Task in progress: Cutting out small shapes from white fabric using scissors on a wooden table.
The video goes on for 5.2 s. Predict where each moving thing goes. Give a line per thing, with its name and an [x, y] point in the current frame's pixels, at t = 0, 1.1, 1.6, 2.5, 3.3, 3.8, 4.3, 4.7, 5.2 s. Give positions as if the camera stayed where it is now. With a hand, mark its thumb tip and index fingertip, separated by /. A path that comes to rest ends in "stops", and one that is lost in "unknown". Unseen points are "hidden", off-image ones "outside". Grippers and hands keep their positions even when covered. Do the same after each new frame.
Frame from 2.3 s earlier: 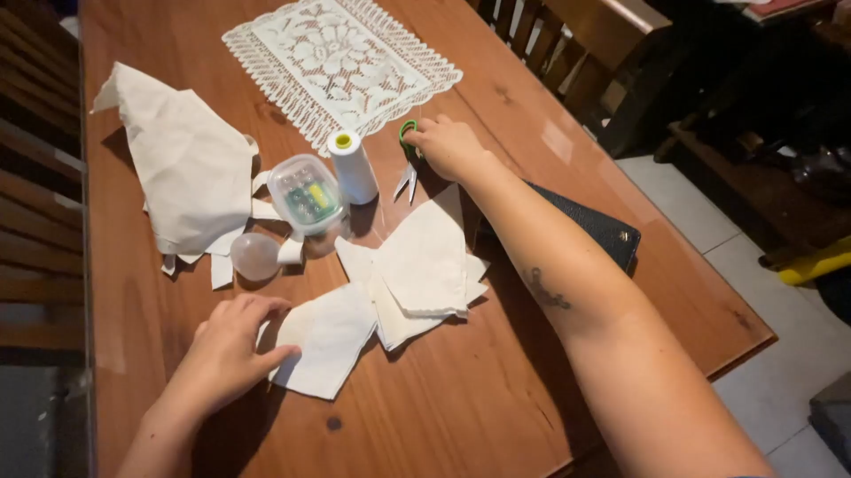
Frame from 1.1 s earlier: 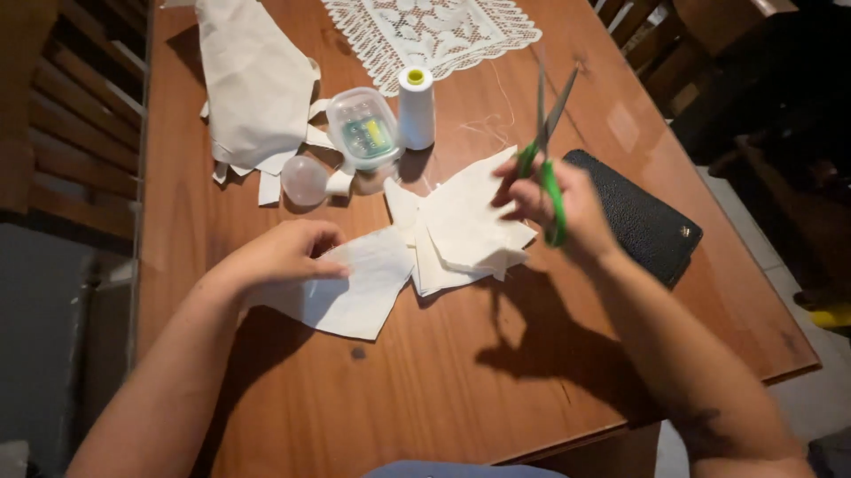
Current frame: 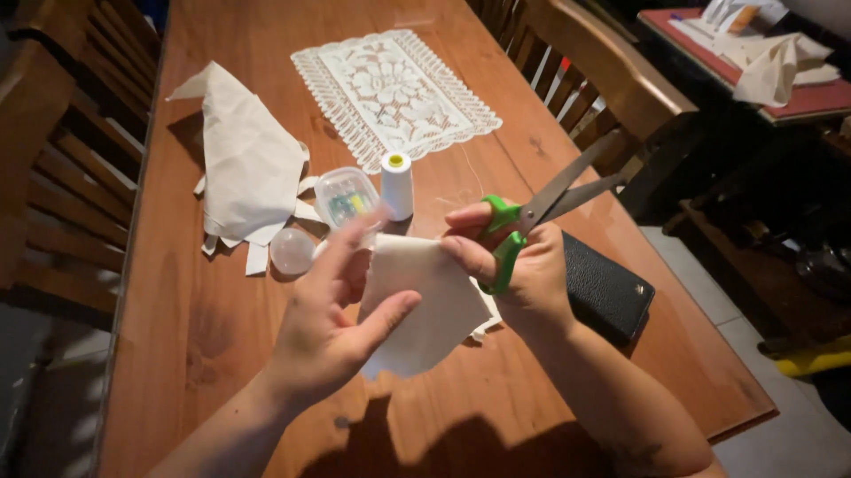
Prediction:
green-handled scissors: [529, 216] [456, 263] [441, 291] [442, 293] [443, 292] [442, 300] [437, 309] [436, 308] [434, 317]
white fabric piece with traced circle: [415, 303] [288, 238] [314, 249] [312, 255] [321, 258] [339, 261] [358, 267] [359, 265] [372, 271]
left hand: [416, 300]/[386, 213] [297, 292]/[282, 221] [308, 296]/[310, 230] [307, 300]/[307, 230] [321, 311]/[329, 246] [335, 317]/[349, 257] [349, 326]/[368, 267] [352, 325]/[370, 264] [362, 332]/[384, 273]
right hand: [449, 242]/[454, 226] [465, 331]/[491, 292] [446, 350]/[488, 299] [449, 339]/[495, 296] [451, 341]/[490, 303] [454, 357]/[499, 297] [449, 366]/[486, 309] [444, 359]/[491, 302] [447, 368]/[486, 311]

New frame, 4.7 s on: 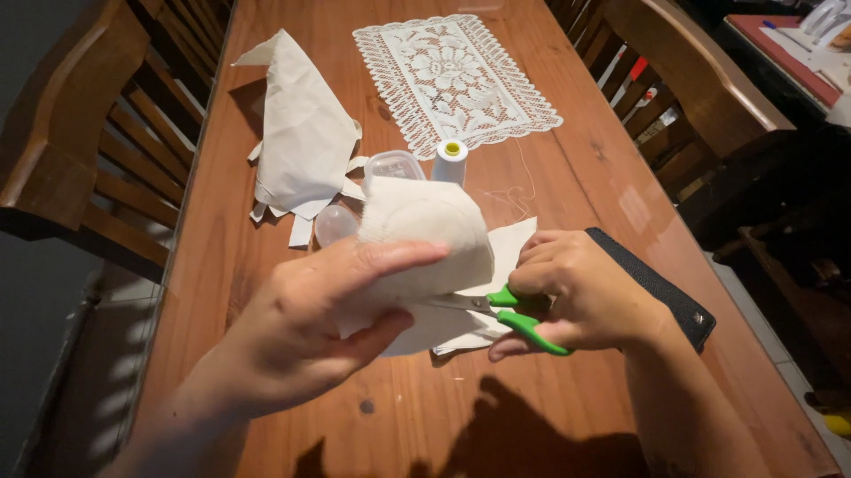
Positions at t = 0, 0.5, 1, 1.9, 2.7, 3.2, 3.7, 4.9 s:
green-handled scissors: [487, 307] [485, 316] [481, 316] [491, 324] [498, 337] [492, 334] [611, 188] [658, 232]
white fabric piece with traced circle: [423, 252] [434, 260] [447, 261] [459, 268] [471, 275] [481, 280] [449, 273] [522, 311]
white fabric offcut: hidden hidden hidden hidden [424, 362] [415, 390] [430, 377] [399, 385]
left hand: [406, 314]/[436, 253] [415, 323]/[448, 264] [425, 326]/[459, 272] [420, 327]/[453, 280] [435, 352]/[463, 286] [454, 373]/[478, 282] [419, 373]/[424, 278] [490, 324]/[521, 321]
right hand: [490, 362]/[547, 310] [494, 372]/[541, 318] [487, 374]/[516, 323] [493, 383]/[502, 326] [503, 395]/[465, 332] [480, 374]/[466, 331] [528, 271]/[522, 193] [556, 266]/[613, 233]

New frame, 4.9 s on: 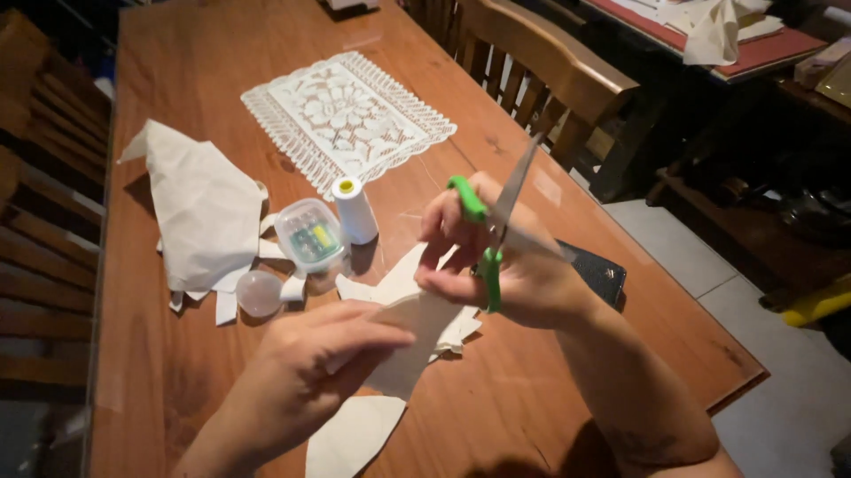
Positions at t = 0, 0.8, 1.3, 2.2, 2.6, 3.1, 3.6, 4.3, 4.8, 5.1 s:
green-handled scissors: [496, 226] [379, 320] [378, 317] [385, 308] [390, 311] [389, 307] [396, 310] [403, 315] [408, 319] [414, 318]
white fabric piece with traced circle: [406, 332] [281, 276] [284, 275] [260, 276] [282, 290] [273, 295] [288, 307] [302, 325] [312, 336] [318, 339]
left hand: [387, 351]/[412, 340] [293, 317]/[273, 289] [299, 319]/[276, 293] [282, 316]/[248, 289] [300, 328]/[271, 298] [292, 329]/[262, 298] [306, 343]/[281, 310] [306, 354]/[301, 321] [311, 366]/[314, 331] [313, 367]/[316, 337]
right hand: [423, 282]/[460, 238] [364, 386]/[392, 353] [363, 382]/[386, 349] [372, 369]/[420, 342] [382, 382]/[418, 348] [382, 376]/[432, 339] [395, 384]/[440, 337] [409, 390]/[456, 330] [415, 395]/[462, 325] [419, 388]/[461, 332]

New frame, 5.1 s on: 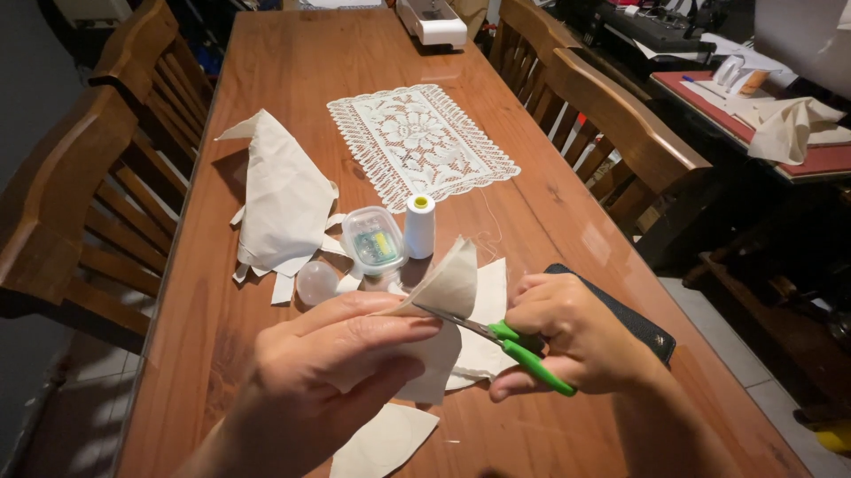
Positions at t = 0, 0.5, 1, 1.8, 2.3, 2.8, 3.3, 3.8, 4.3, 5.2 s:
green-handled scissors: [495, 335] [485, 318] [493, 328] [497, 336] [470, 318] [474, 305] [454, 331] [450, 338] [449, 338] [463, 333]
white fabric piece with traced circle: [425, 329] [422, 306] [423, 328] [422, 350] [408, 305] [414, 275] [384, 282] [373, 294] [358, 287] [366, 302]
left hand: [413, 355]/[427, 327] [409, 344]/[419, 305] [405, 360]/[425, 317] [409, 379]/[436, 337] [408, 338]/[419, 317] [397, 350]/[414, 313] [394, 338]/[411, 303] [398, 333]/[391, 304] [385, 323]/[374, 290] [395, 338]/[380, 304]
right hand: [495, 401]/[534, 358] [481, 385]/[528, 350] [494, 393]/[536, 349] [507, 398]/[544, 349] [454, 376]/[490, 364] [442, 350]/[466, 364] [430, 379]/[439, 395] [429, 404]/[454, 393] [432, 399]/[466, 385] [455, 400]/[498, 375]

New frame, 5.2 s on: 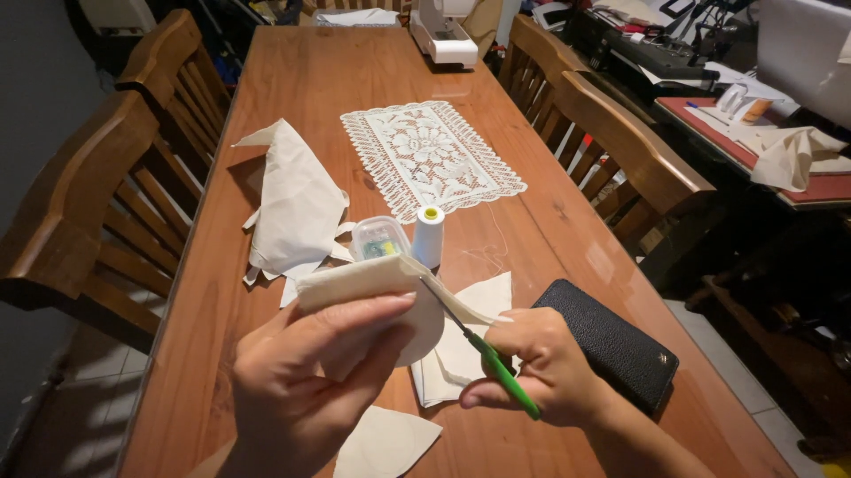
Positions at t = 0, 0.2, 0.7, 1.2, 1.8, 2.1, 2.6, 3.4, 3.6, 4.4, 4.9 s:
green-handled scissors: [472, 337] [477, 338] [479, 335] [483, 337] [500, 328] [493, 327] [494, 345] [498, 346] [499, 348] [499, 353] [511, 331]
white fabric piece with traced circle: [386, 300] [386, 298] [393, 307] [407, 320] [403, 301] [432, 284] [452, 300] [448, 302] [452, 308] [454, 325] [467, 278]
left hand: [411, 336]/[400, 302] [403, 334]/[398, 302] [410, 341]/[409, 307] [424, 354]/[426, 320] [419, 334]/[427, 305] [436, 306]/[446, 283] [452, 322]/[463, 303] [441, 326]/[459, 307] [446, 333]/[464, 314] [443, 351]/[466, 334] [459, 323]/[465, 284]
right hand: [464, 401]/[505, 379] [467, 400]/[517, 377] [469, 395]/[519, 370] [482, 405]/[521, 367] [490, 381]/[529, 364] [483, 370]/[509, 380] [481, 385]/[515, 390] [488, 389]/[519, 388] [488, 390]/[519, 387] [494, 400]/[513, 393] [492, 361]/[513, 392]

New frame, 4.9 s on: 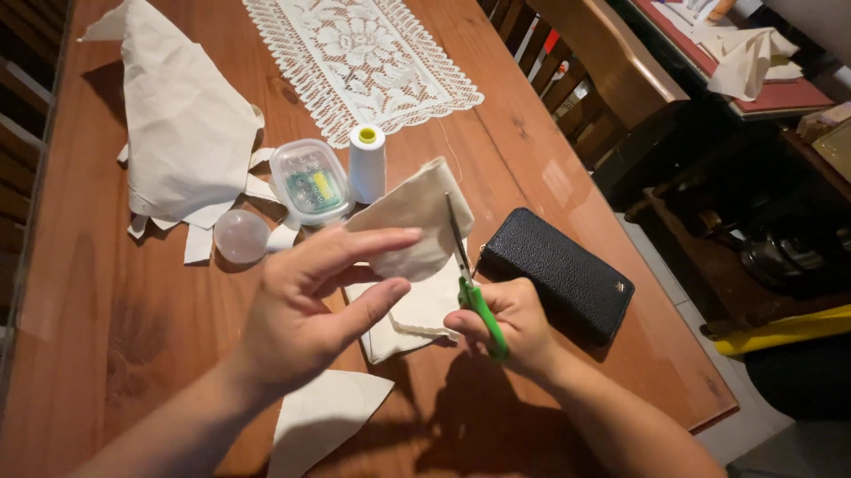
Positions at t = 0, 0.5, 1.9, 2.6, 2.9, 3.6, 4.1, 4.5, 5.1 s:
green-handled scissors: [468, 279] [447, 305] [464, 303] [466, 303] [464, 306] [461, 297] [464, 310] [465, 303] [468, 302]
white fabric piece with traced circle: [412, 228] [402, 250] [394, 266] [394, 275] [398, 291] [413, 257] [412, 273] [400, 263] [399, 270]
left hand: [404, 288]/[410, 237] [401, 282]/[411, 258] [393, 296]/[411, 264] [390, 305]/[414, 273] [397, 322]/[426, 284] [417, 305]/[417, 266] [410, 306]/[426, 268] [395, 298]/[412, 257] [387, 306]/[415, 266]
right hand: [447, 318]/[471, 346] [430, 352]/[446, 364] [450, 353]/[482, 346] [455, 355]/[481, 346] [455, 368]/[483, 348] [442, 341]/[478, 352] [448, 360]/[469, 349] [450, 355]/[486, 346] [456, 353]/[488, 345]

